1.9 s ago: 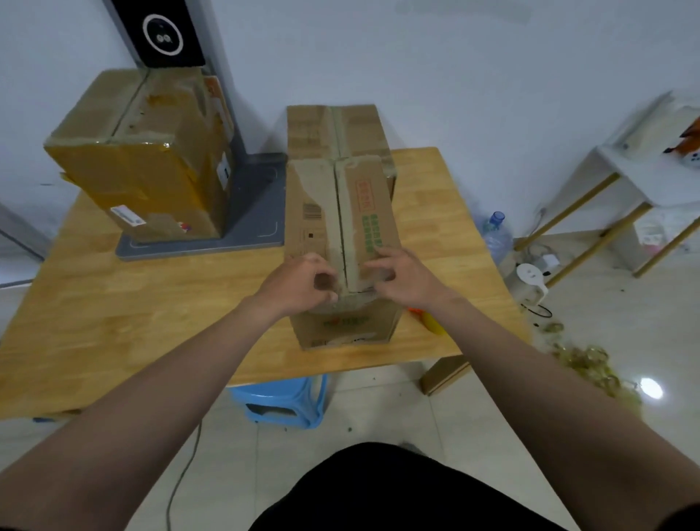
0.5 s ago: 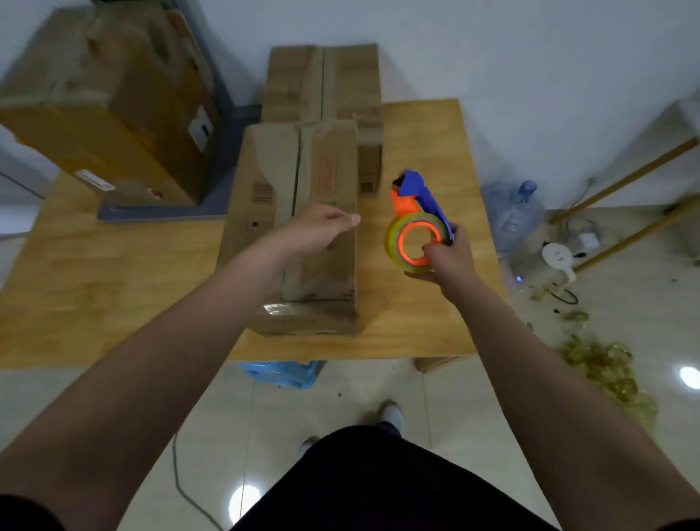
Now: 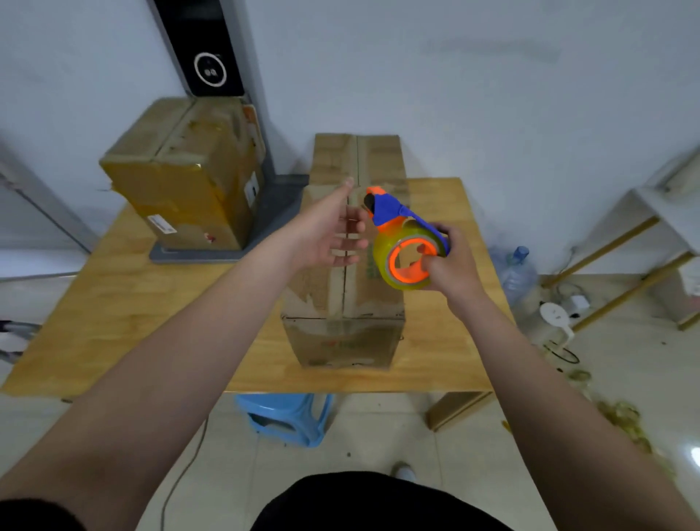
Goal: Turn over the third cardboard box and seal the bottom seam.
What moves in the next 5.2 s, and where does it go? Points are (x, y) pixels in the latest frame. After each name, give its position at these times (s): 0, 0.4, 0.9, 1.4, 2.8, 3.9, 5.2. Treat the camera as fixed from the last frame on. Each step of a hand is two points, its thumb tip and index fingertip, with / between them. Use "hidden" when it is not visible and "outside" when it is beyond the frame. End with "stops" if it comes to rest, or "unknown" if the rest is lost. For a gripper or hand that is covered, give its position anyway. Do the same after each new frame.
blue and orange tape dispenser: (405, 242) (376, 253) (367, 274) (385, 304) (373, 306) (397, 317) (393, 315)
left hand: (353, 183)/(364, 221) (325, 221)/(321, 231) (309, 259)/(307, 279) (288, 286)/(294, 302) (280, 314)/(282, 314) (259, 309)/(259, 314) (341, 308)/(325, 289)
right hand: (424, 264)/(426, 229) (398, 275)/(399, 233) (406, 291)/(388, 241) (423, 317)/(403, 275) (409, 310)/(393, 272) (438, 328)/(413, 290) (429, 330)/(399, 291)

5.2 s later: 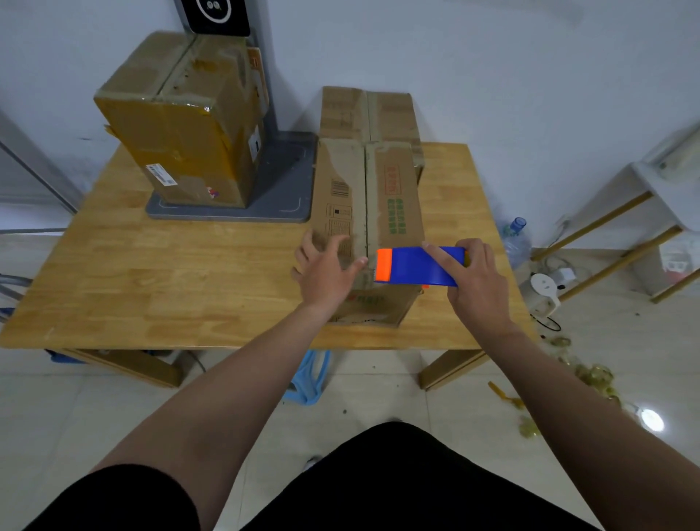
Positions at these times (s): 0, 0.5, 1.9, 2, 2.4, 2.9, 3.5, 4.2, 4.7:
cardboard box with green and red print: (366, 228) (366, 229) (369, 225) (372, 223) (379, 224) (387, 226) stops
blue and orange tape dispenser: (421, 267) (422, 268) (421, 266) (424, 266) (467, 264) (466, 263) (491, 267) (477, 269) (490, 269)
left hand: (366, 261)/(347, 242) (317, 263)/(307, 237) (366, 254)/(352, 229) (365, 252)/(351, 226) (361, 248)/(348, 225) (400, 247)/(387, 221) (394, 251)/(385, 226) (425, 244)/(415, 223) (427, 244)/(412, 226)
right hand: (455, 283)/(429, 243) (458, 281)/(432, 242) (454, 280)/(430, 241) (457, 278)/(433, 240) (491, 277)/(475, 238) (487, 279)/(472, 242) (509, 281)/(497, 243) (496, 283)/(478, 247) (512, 282)/(499, 246)

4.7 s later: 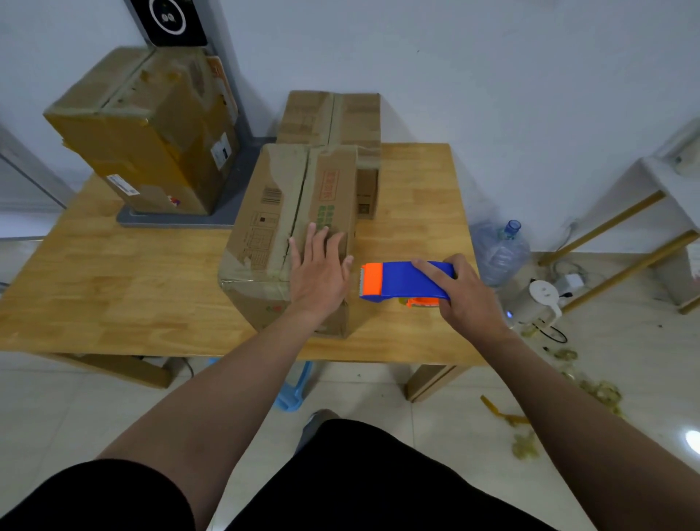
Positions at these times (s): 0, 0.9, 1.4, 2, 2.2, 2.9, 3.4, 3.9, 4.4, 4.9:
cardboard box with green and red print: (293, 232) (295, 232) (297, 226) (294, 225) (286, 230) (275, 235) (273, 238) (275, 241) stops
blue and orange tape dispenser: (407, 281) (400, 295) (419, 324) (405, 307) (390, 310) stops
left hand: (344, 254)/(335, 234) (351, 266)/(334, 233) (349, 267)/(335, 233) (370, 276)/(339, 231) (347, 267)/(339, 226) (259, 292)/(271, 264) (236, 302)/(241, 267) (248, 302)/(264, 268) (261, 302)/(247, 262) (253, 271)/(231, 247)
right hand: (437, 296)/(418, 256) (419, 303)/(404, 276) (449, 320)/(437, 302) (415, 303)/(415, 292) (399, 290)/(392, 257) (285, 303)/(272, 264) (329, 321)/(320, 278) (279, 313)/(267, 267) (324, 312)/(332, 272) (322, 275)/(341, 266)

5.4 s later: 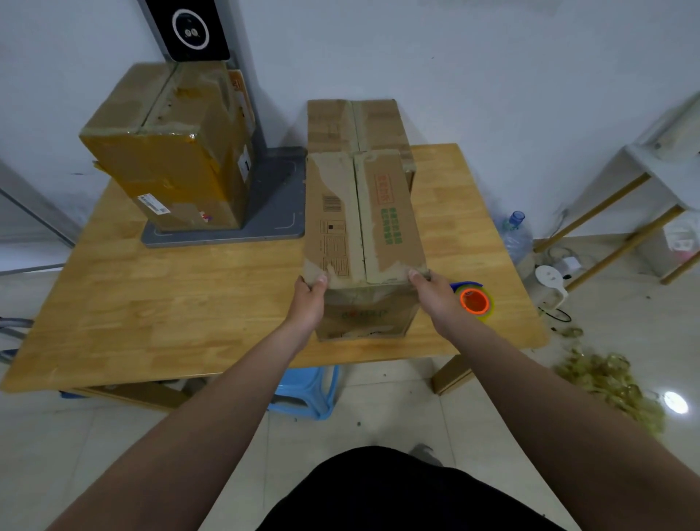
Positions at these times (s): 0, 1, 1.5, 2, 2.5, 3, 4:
left hand: (322, 273)/(310, 275) (355, 296)/(333, 242) (318, 307)/(326, 245) (353, 300)/(348, 246) (310, 304)/(332, 253) (385, 278)/(367, 252) (340, 272)/(314, 245)
right hand: (412, 270)/(412, 272) (362, 286)/(366, 260) (376, 295)/(366, 259) (369, 295)/(370, 257) (417, 294)/(396, 262) (426, 291)/(393, 268) (409, 274)/(407, 236)

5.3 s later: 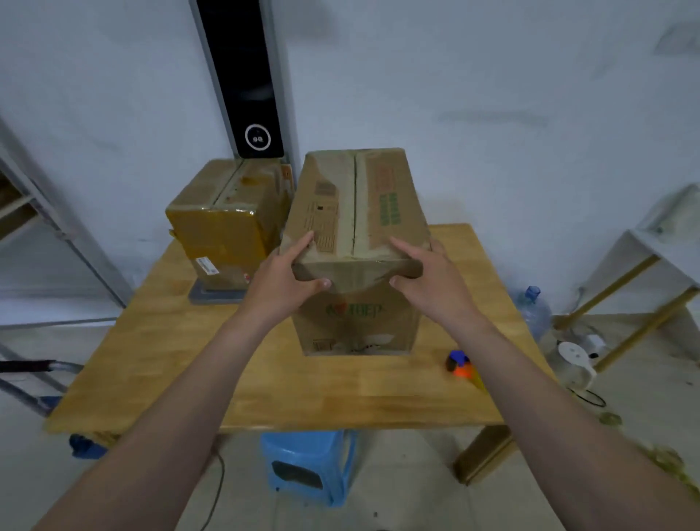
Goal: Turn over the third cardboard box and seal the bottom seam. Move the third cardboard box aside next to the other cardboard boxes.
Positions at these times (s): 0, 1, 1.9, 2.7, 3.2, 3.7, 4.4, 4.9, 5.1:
cardboard box with green and red print: (355, 247) (499, 188) (455, 220) (470, 219) stops
cardboard box with yellow tape: (230, 221) (230, 221) (230, 221) (230, 221) (230, 221) (243, 220) (288, 245) (283, 246) (267, 236)
left hand: (330, 280)/(310, 228) (504, 194)/(485, 156) (458, 233)/(448, 210) (399, 225)/(404, 197) (259, 199)/(260, 171) (197, 212)/(191, 195) (242, 244)/(232, 228) (274, 246)/(275, 232) (260, 230)/(260, 222)
right hand: (392, 277)/(389, 234) (551, 187)/(558, 166) (492, 230)/(487, 213) (436, 225)/(430, 203) (298, 211)/(305, 187) (237, 216)/(242, 191) (293, 245)/(299, 221) (303, 241)/(301, 229) (295, 228)/(287, 214)

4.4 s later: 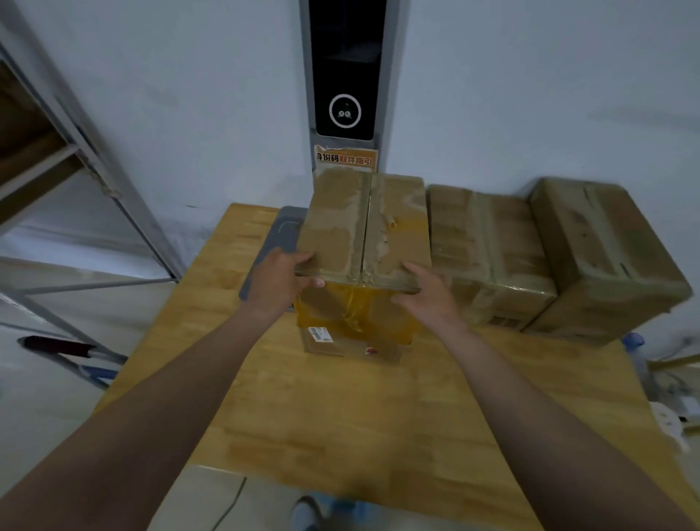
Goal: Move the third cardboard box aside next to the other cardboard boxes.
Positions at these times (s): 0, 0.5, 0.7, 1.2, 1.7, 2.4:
cardboard box with yellow tape: (363, 261) (358, 262) (338, 244) (319, 223) stops
left hand: (325, 282)/(311, 253) (368, 293)/(369, 270) (347, 261)/(347, 247) (452, 261)/(462, 246) (479, 284)/(488, 265) (508, 280)/(494, 264)
right hand: (393, 296)/(402, 259) (409, 295)/(406, 275) (395, 268)/(386, 245) (504, 274)/(499, 263) (517, 287)/(490, 266) (569, 253)/(597, 237)

